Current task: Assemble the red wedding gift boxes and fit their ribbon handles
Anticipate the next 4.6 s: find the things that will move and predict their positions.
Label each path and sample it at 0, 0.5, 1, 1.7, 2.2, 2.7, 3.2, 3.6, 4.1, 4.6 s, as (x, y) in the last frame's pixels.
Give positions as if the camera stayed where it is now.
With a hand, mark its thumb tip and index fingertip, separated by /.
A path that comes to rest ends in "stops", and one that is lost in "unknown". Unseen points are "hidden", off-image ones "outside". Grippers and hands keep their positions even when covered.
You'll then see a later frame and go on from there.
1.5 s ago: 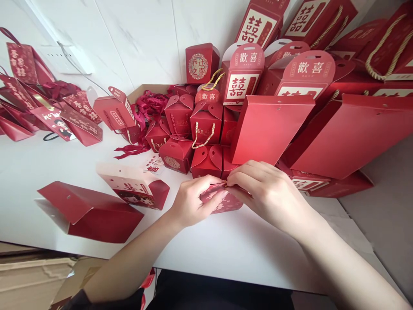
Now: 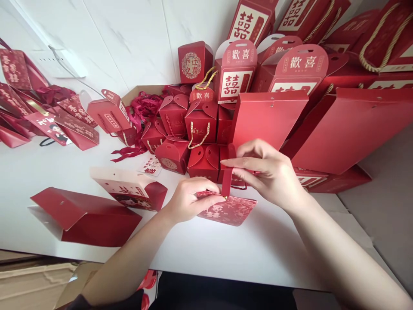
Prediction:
red ribbon handle strip: (228, 176) (221, 180) (220, 181) (222, 184) (221, 186) (221, 185) (220, 185) (222, 184) (220, 187) (219, 183)
left hand: (224, 199)/(219, 199) (219, 198)/(214, 194) (219, 196)/(213, 193) (219, 196)/(212, 193) (219, 197)/(214, 194) (219, 195)/(213, 193) (220, 196)/(213, 193) stops
right hand: (234, 169)/(223, 164) (223, 181)/(219, 183) (225, 185)/(224, 193) (231, 192)/(227, 194) (229, 192)/(228, 195) (231, 191)/(230, 193) (232, 192)/(223, 194) (227, 193)/(226, 197) (226, 191)/(222, 195) (232, 187)/(224, 192)

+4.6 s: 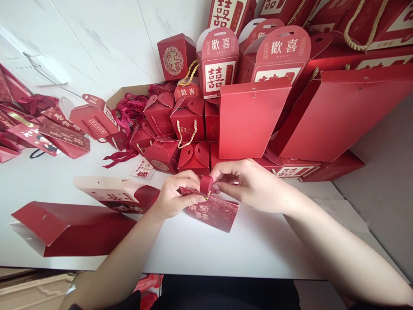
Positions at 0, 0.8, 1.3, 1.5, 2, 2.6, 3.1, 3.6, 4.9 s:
red floral gift box with gold characters: (213, 210) (212, 209) (213, 209) (214, 209) (214, 211) (212, 216) (198, 203) (193, 202) (193, 201)
red ribbon handle strip: (206, 184) (204, 187) (204, 191) (203, 193) (204, 199) (198, 199) (193, 174) (184, 176) (192, 173)
left hand: (207, 200)/(205, 196) (207, 198)/(205, 195) (205, 197)/(206, 196) (206, 198)/(206, 198) (206, 202)/(203, 202) (206, 202)/(201, 188) (201, 197)/(203, 177) (190, 185)/(191, 168) (192, 184)/(193, 176)
right hand: (219, 187)/(211, 193) (219, 189)/(210, 194) (219, 188)/(210, 194) (215, 190)/(211, 196) (213, 195)/(204, 193) (208, 203)/(212, 203) (203, 179)/(204, 182) (199, 185)/(196, 184) (202, 183)/(202, 187)

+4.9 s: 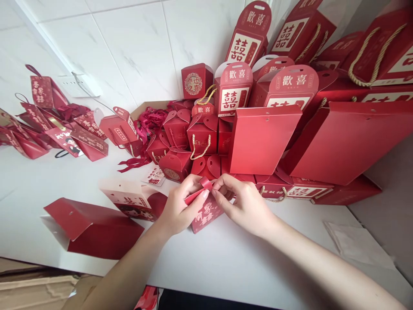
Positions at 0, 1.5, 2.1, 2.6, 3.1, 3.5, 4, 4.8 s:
red ribbon handle strip: (206, 183) (207, 180) (213, 182) (214, 178) (209, 181) (209, 181) (208, 182) (206, 178)
left hand: (207, 193)/(207, 186) (205, 193)/(205, 194) (207, 196)/(211, 194) (206, 192)/(209, 192) (206, 192)/(207, 195) (206, 192)/(207, 193) (207, 192)/(207, 196) (205, 185)/(192, 201)
right hand: (216, 194)/(216, 197) (215, 193)/(217, 195) (212, 189)/(216, 192) (212, 187)/(217, 190) (209, 198)/(213, 189) (215, 193)/(210, 183) (217, 193)/(212, 184) (215, 194)/(208, 195)

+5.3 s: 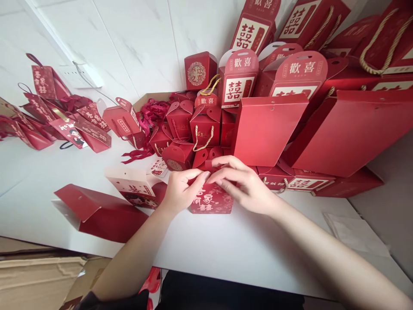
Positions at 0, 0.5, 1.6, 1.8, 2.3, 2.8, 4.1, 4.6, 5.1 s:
red floral gift box with gold characters: (210, 199) (212, 198) (213, 199) (213, 199) (215, 201) (212, 202) (50, 148) (47, 145) (43, 143)
red ribbon handle strip: (208, 166) (208, 169) (215, 166) (216, 167) (217, 171) (209, 166) hidden hidden hidden
left hand: (206, 173)/(199, 189) (213, 180)/(208, 184) (209, 180)/(208, 185) (211, 180)/(208, 185) (216, 183)/(213, 183) (213, 182)/(212, 178) (49, 125)/(32, 139) unknown
right hand: (220, 179)/(210, 182) (218, 178)/(216, 178) (216, 176)/(219, 174) (214, 179)/(217, 175) (223, 174)/(214, 175) (219, 177)/(207, 167) (194, 227)/(200, 227) (194, 222)/(198, 222) (195, 222)/(197, 222)

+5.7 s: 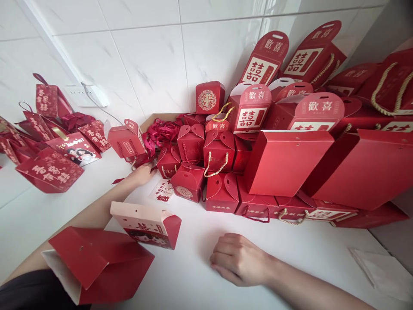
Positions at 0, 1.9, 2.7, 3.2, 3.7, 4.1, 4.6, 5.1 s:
gold ribbon handle strip: hidden hidden hidden hidden (182, 156) (247, 243) (256, 252) (272, 263)
left hand: (158, 171)/(156, 169) (147, 140)/(138, 145) unknown
right hand: (214, 267)/(213, 266) (215, 269)/(217, 267) (215, 272)/(218, 270) (215, 273)/(217, 271) (243, 226)/(235, 199) (275, 239)/(286, 226) (288, 246)/(291, 245) (280, 241)/(274, 248)

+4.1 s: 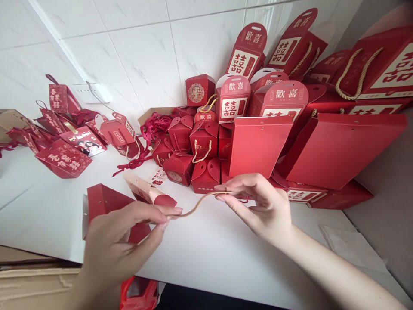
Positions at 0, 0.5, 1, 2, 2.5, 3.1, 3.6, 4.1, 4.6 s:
gold ribbon handle strip: (199, 201) (205, 207) (222, 219) (228, 203) (219, 206) (224, 216) (218, 220) (227, 215) (234, 198)
gift box with cartoon wedding couple: (148, 191) (148, 191) (148, 191) (148, 191) (148, 191) (148, 191) (148, 191) (148, 191) (154, 200)
left hand: (163, 217)/(165, 217) (194, 206)/(204, 201) (218, 202)/(222, 201) (211, 191)/(214, 191) (215, 198)/(218, 199) (223, 212)/(221, 211) (223, 213)/(221, 212) (218, 197)/(219, 197) (133, 192)/(143, 182)
right hand: (223, 201)/(229, 190) (230, 205)/(229, 202) (229, 204)/(224, 208) (222, 196)/(215, 184) (224, 201)/(223, 201) (227, 204)/(213, 201) (228, 208)/(223, 214) (224, 201)/(221, 197) (241, 188)/(239, 184)

